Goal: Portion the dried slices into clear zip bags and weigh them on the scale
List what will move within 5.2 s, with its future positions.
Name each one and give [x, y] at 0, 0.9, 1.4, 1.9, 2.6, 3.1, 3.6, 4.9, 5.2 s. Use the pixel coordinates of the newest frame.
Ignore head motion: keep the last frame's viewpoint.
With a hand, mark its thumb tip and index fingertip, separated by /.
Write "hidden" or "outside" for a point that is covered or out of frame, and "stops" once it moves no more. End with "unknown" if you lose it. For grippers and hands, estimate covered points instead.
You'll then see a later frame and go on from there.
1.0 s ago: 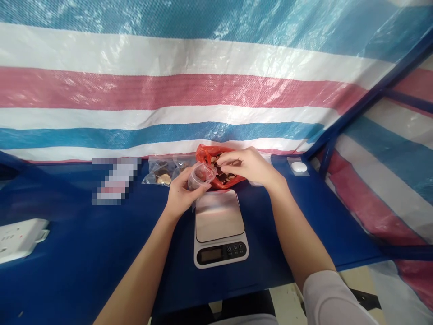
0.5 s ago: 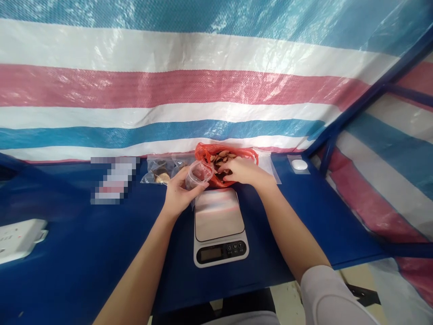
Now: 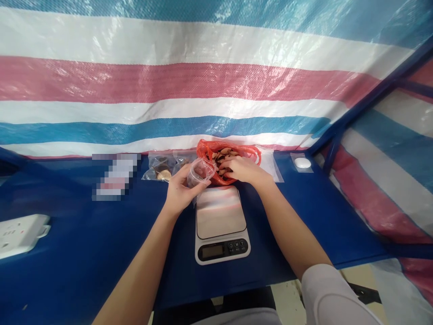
clear zip bag with dried slices: [200, 175] [199, 174] [199, 175] [199, 180] [200, 178] [219, 199] [223, 202] [223, 194] [223, 194]
pale dried slice: hidden [221, 167] [213, 168] hidden hidden hidden hidden hidden hidden
left hand: [210, 182]/[204, 162] [211, 182]/[204, 163] [214, 185]/[206, 161] [215, 188]/[208, 162] [215, 186]/[205, 160] [213, 200]/[209, 174] [215, 212]/[212, 182] [192, 204]/[193, 186] [193, 204]/[193, 186]
right hand: [226, 173]/[219, 172] [225, 169]/[220, 167] [218, 170]/[211, 166] unknown

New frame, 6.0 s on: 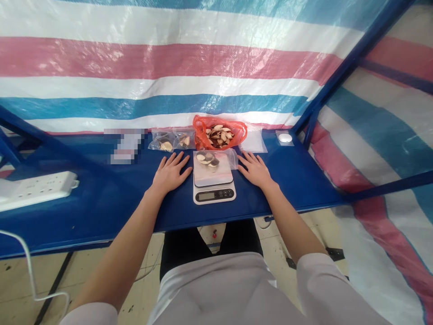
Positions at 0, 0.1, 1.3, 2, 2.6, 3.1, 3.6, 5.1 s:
left hand: [190, 168]/[189, 156] [189, 168]/[190, 156] [206, 163]/[209, 155] [216, 140]/[216, 136] [215, 134]/[211, 139] [208, 133]/[206, 138] [205, 137]/[207, 142] [202, 138]/[199, 142]

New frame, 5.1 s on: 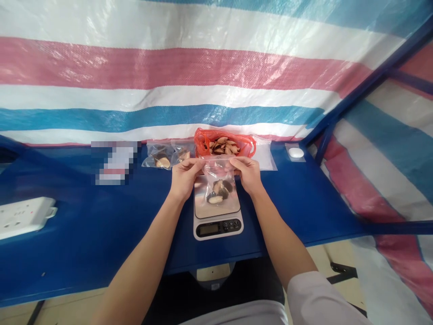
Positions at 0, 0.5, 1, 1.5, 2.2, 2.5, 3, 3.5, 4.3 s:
left hand: [206, 161]/[202, 163] [206, 161]/[205, 162] [207, 163]/[204, 164] [208, 163]/[205, 165] [211, 165]/[206, 166] [210, 165]/[208, 166] [213, 168]/[209, 167] stops
right hand: [230, 159]/[229, 161] [229, 159]/[228, 160] [229, 160]/[228, 163] [226, 160]/[225, 161] [226, 161]/[227, 163] [225, 163]/[226, 164] [224, 166]/[224, 165] [223, 165]/[223, 166] [220, 168]/[219, 167]

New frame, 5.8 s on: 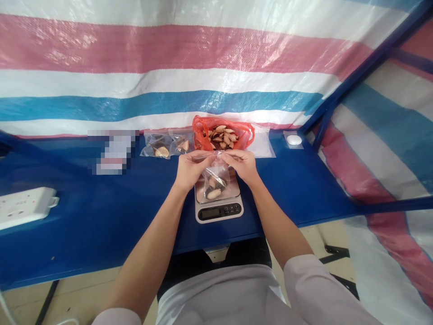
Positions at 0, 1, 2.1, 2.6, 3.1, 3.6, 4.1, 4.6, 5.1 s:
clear zip bag with dried slices: [215, 178] [214, 178] [217, 174] [212, 171] [190, 161] [170, 138] [166, 139] [164, 147] [163, 146]
left hand: [217, 158]/[213, 155] [216, 156]/[213, 155] [207, 152]/[207, 157] [200, 148]/[202, 152] [163, 136]/[170, 140] [150, 147]/[155, 142] [157, 152]/[158, 142] [157, 153]/[157, 141] [156, 153]/[153, 138]
right hand: [220, 156]/[219, 158] [221, 155]/[220, 158] [226, 151]/[223, 154] [222, 152]/[220, 154] [196, 151]/[194, 149] [169, 127]/[165, 126] [171, 126]/[168, 116] [169, 153]/[158, 141] [156, 141]/[150, 138]

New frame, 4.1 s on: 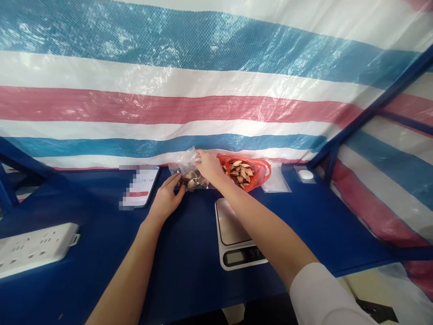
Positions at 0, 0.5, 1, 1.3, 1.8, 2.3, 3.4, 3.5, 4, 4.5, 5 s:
left hand: [184, 185]/[184, 175] [183, 185]/[183, 174] [182, 186]/[180, 171] [182, 186]/[182, 171] [195, 182]/[199, 173] [193, 180]/[194, 172] [213, 197]/[212, 187] [213, 196]/[214, 185] [214, 194]/[213, 180] stops
right hand: [198, 162]/[195, 152] [194, 185]/[184, 175] [185, 175]/[179, 172] [191, 182]/[182, 172] [200, 192]/[196, 177] [197, 190]/[196, 176] [274, 191]/[268, 184] [272, 191]/[267, 183] [269, 190]/[264, 185] [270, 190]/[264, 186] [278, 182]/[272, 180]

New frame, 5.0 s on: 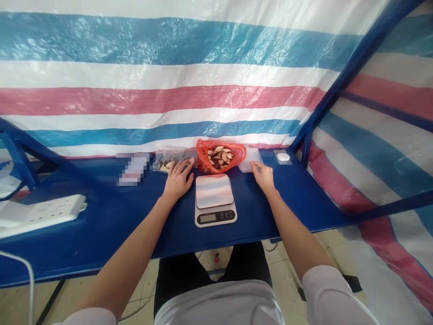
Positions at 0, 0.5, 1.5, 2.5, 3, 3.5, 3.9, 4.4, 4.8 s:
empty clear zip bag: [251, 159] [256, 156] [231, 165] [239, 174] [240, 174] [239, 175] [233, 167] [229, 166] [229, 166]
empty clear zip bag: [252, 160] [257, 157] [233, 164] [244, 166] [247, 166] [246, 172] [255, 159] [251, 159] [252, 159]
left hand: [192, 173]/[194, 164] [198, 162]/[200, 157] [231, 153]/[232, 164] [239, 167]/[234, 163] [240, 166]/[236, 162] [236, 157]/[235, 160] [233, 156]/[229, 155] [228, 156]/[226, 154] [227, 156]/[226, 154]
right hand: [251, 163]/[248, 163] [261, 149]/[258, 148] [228, 173]/[221, 173] [244, 163]/[246, 160] [249, 160]/[250, 159] [251, 161]/[250, 159] [261, 151]/[261, 151] [255, 152]/[253, 150] [254, 154]/[255, 146]

